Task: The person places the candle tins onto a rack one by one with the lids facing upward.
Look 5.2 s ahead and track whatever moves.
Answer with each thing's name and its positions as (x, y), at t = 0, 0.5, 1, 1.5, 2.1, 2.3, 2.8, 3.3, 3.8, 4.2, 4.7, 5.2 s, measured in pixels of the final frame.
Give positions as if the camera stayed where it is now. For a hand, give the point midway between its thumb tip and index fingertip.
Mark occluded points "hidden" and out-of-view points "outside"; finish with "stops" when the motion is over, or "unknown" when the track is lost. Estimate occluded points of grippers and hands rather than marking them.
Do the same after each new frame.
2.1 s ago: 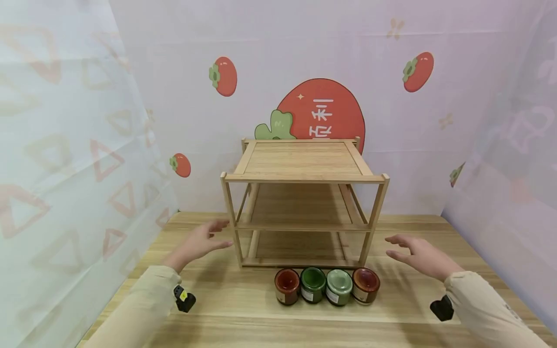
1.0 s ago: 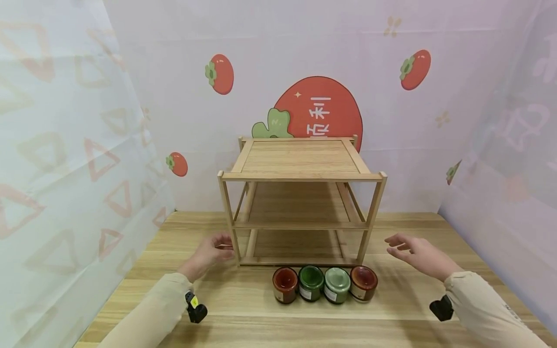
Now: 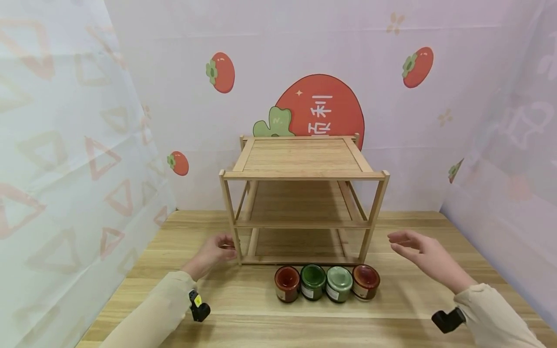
amber candle jar with silver lid: (366, 281) (366, 281) (366, 281) (366, 281) (366, 281) (365, 282) (365, 282) (367, 283) (383, 258) (373, 261) (362, 262) (356, 238)
right hand: (390, 242) (381, 263) (372, 275) (370, 280) (367, 283) (366, 284) (365, 286) (365, 288) (381, 261) (371, 257) (361, 258) (358, 233)

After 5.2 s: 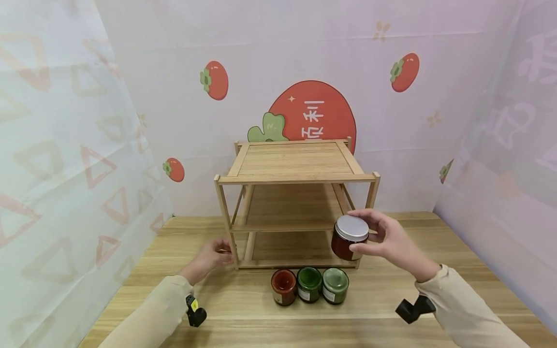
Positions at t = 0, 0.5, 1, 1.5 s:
amber candle jar with silver lid: (350, 238) (331, 187) (290, 147) (264, 132)
right hand: (351, 233) (333, 179) (290, 136) (263, 121)

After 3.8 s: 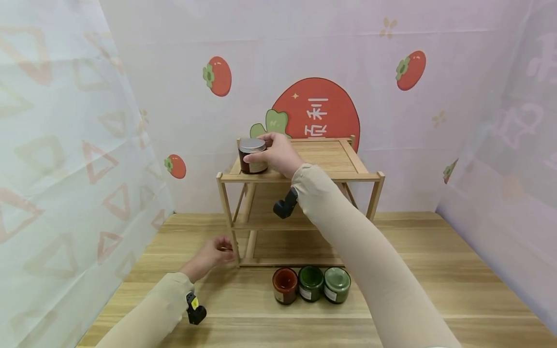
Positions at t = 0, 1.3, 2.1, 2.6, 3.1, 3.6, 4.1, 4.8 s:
right hand: (250, 149) (250, 128) (266, 132) (276, 174) (310, 204) (328, 235) (332, 262) (339, 278)

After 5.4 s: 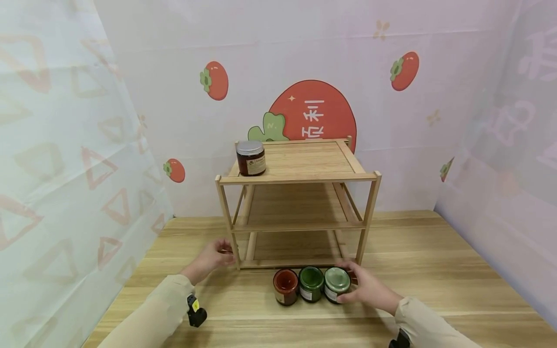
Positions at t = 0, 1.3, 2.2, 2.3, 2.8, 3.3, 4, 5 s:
green candle jar with black lid: (337, 285) (338, 285) (346, 255) (346, 254) (347, 254) (343, 259) (343, 251) (343, 226)
right hand: (337, 284) (337, 288) (344, 259) (344, 257) (341, 255) (340, 255) (342, 249) (346, 220)

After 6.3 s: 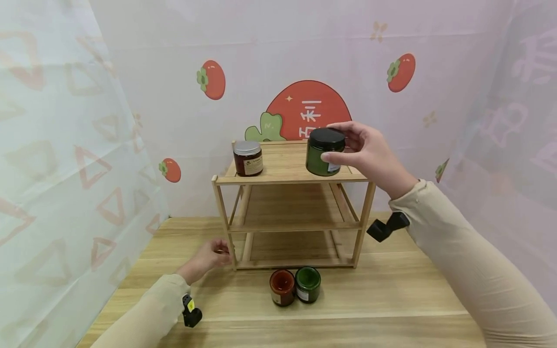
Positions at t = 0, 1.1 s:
green candle jar with black lid: (326, 152) (286, 137)
right hand: (326, 143) (285, 128)

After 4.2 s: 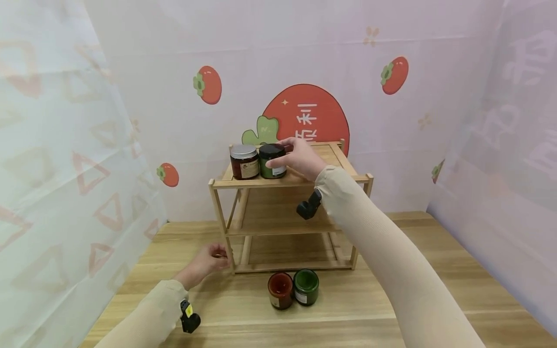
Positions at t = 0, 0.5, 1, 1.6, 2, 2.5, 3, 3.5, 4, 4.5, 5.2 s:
right hand: (271, 154) (271, 154) (271, 144) (280, 133) (289, 134) (291, 153) (299, 190) (307, 218) (308, 244) (306, 264) (308, 275)

